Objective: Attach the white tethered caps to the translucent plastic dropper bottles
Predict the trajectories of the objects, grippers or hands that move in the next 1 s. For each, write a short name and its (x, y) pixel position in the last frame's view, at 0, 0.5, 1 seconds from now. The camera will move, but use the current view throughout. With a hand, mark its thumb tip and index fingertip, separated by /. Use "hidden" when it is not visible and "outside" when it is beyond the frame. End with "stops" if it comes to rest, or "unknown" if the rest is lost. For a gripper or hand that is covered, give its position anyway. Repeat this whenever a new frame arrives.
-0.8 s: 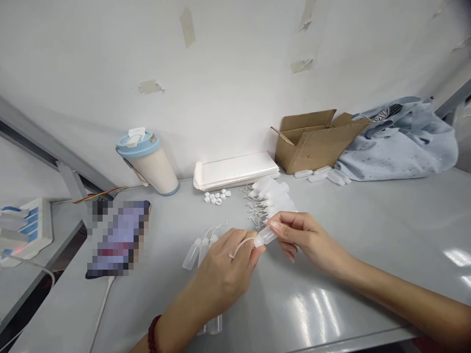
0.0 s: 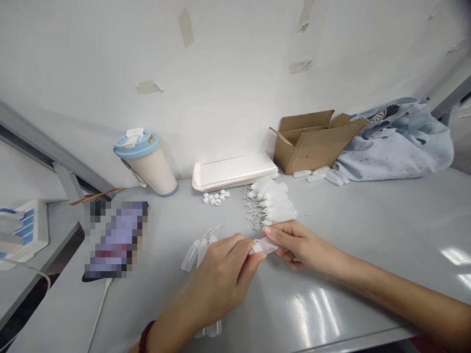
translucent plastic dropper bottle: (267, 245) (264, 235) (256, 234)
white tethered cap: (255, 248) (253, 237) (244, 233)
left hand: (257, 253)/(254, 265) (252, 243)/(252, 237) (230, 220)/(232, 226)
right hand: (263, 228)/(287, 248) (265, 225)/(274, 246) (264, 242)/(258, 232)

